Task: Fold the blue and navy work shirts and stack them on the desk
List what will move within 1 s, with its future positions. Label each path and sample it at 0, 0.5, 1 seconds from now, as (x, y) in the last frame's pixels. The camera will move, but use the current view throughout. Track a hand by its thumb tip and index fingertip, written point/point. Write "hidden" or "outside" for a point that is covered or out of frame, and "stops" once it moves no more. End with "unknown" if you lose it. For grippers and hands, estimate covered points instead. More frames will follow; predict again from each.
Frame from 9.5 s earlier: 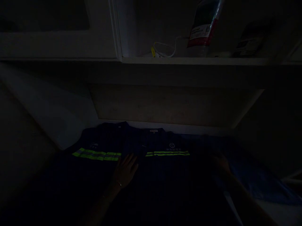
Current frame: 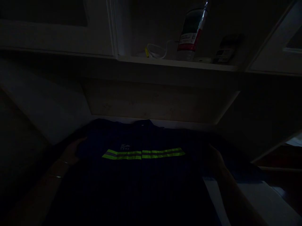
left hand: (89, 140)/(89, 140) (89, 140)/(87, 134) (122, 152)/(120, 145)

